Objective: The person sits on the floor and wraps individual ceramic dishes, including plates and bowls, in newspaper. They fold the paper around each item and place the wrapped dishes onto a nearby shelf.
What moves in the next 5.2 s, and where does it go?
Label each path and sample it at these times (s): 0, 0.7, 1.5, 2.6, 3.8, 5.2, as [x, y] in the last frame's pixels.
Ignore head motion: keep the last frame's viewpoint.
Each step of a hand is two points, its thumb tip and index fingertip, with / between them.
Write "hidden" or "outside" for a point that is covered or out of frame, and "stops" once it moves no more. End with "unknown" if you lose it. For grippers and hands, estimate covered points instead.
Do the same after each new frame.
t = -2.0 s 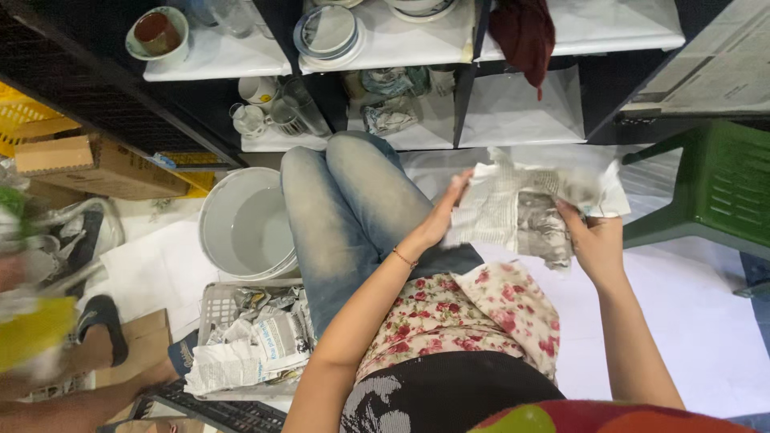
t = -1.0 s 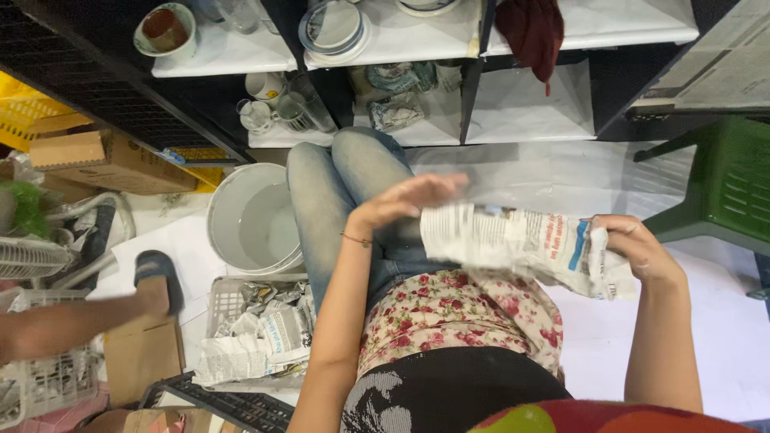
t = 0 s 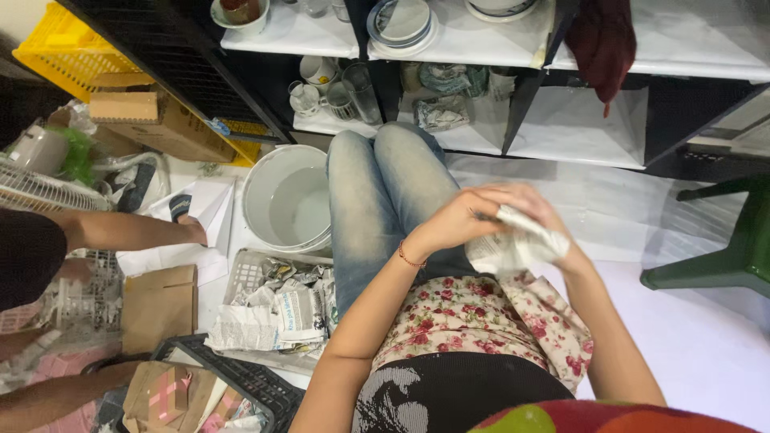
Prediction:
newspaper sheet with red and blue print: [515, 244] [413, 188] [477, 206] [558, 211] [303, 254] [308, 272]
left hand: [512, 236]/[522, 226] [403, 202]/[394, 179] [463, 182]/[454, 150] [558, 173]/[561, 158] [280, 263]/[282, 258] [468, 97]/[467, 75]
right hand: [504, 227]/[500, 193] [428, 164]/[436, 155] [502, 183]/[518, 176] [577, 185]/[582, 199] [318, 236]/[311, 226] [493, 92]/[487, 86]

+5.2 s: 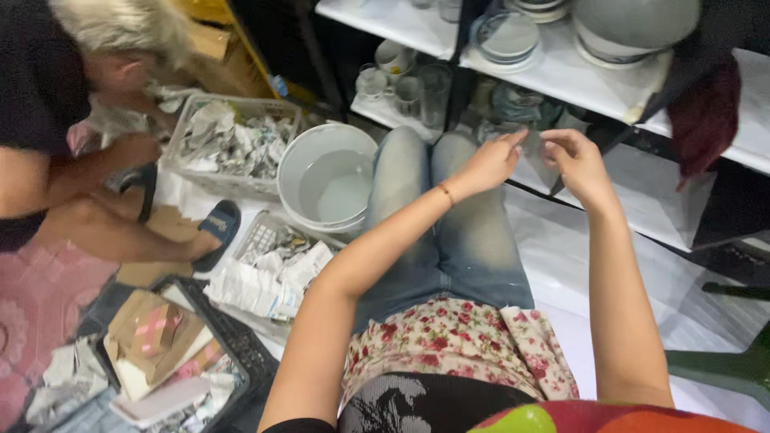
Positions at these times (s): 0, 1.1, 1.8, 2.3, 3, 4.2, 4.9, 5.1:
crumpled newspaper sheet with blue lettering: [499, 130] [502, 171] [522, 187] [592, 277] [580, 291] [571, 252] [462, 231] [443, 230]
left hand: [521, 147]/[525, 125] [494, 154]/[489, 152] [512, 165]/[502, 154] [580, 250]/[591, 239] [580, 259]/[589, 261] [543, 218]/[555, 222] [443, 198]/[444, 191] [417, 193]/[420, 191]
right hand: [548, 148]/[543, 141] [515, 157]/[515, 155] [540, 204]/[560, 202] [600, 289]/[634, 273] [593, 291]/[599, 285] [641, 271]/[650, 261] [483, 267]/[488, 250] [470, 272]/[479, 252]

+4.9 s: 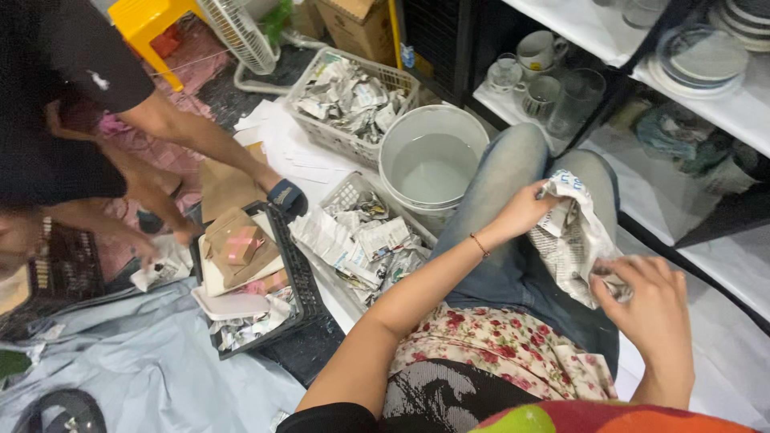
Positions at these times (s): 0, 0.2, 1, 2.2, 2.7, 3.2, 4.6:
crumpled newspaper sheet with blue lettering: [573, 238] [552, 230] [571, 222] [515, 191] [521, 249] [539, 230] [721, 174]
pale green divided ceramic dish: hidden hidden hidden [595, 214] [608, 199] [639, 157] outside
left hand: [561, 198]/[563, 192] [534, 184]/[536, 183] [533, 186]/[541, 187] [482, 166]/[508, 168] [567, 199]/[573, 159] [602, 199]/[615, 154] outside
right hand: [591, 282]/[602, 267] [574, 282]/[592, 265] [597, 250]/[604, 245] [610, 231]/[591, 224] [628, 218]/[606, 220] [683, 173]/[642, 181] outside

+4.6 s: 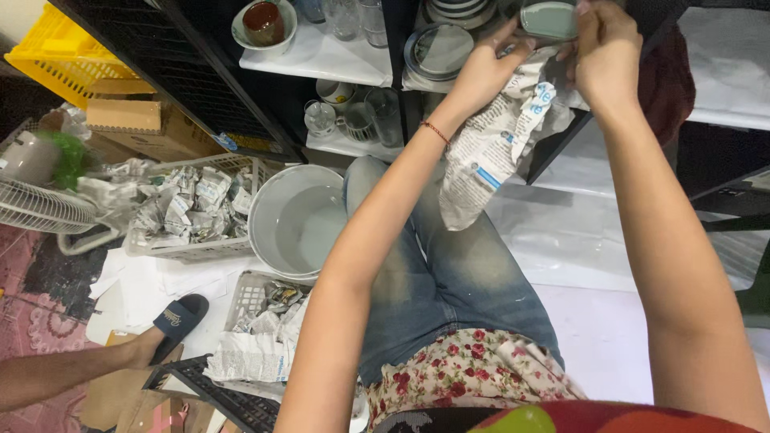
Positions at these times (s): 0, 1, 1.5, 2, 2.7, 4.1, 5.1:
crumpled newspaper sheet with blue lettering: [503, 135] [481, 214] [504, 231] [477, 260] [475, 253] [477, 255] [460, 268]
left hand: [531, 45]/[526, 15] [403, 158]/[431, 147] [435, 223]/[427, 188] [407, 234]/[421, 235] [413, 220]/[402, 184] [453, 267]/[471, 255] [413, 212]/[409, 213]
right hand: [584, 10]/[569, 16] [510, 213]/[513, 222] [513, 260]/[508, 233] [544, 256]/[530, 258] [560, 266]/[531, 258] [540, 290]/[528, 276] [529, 317]/[506, 294]

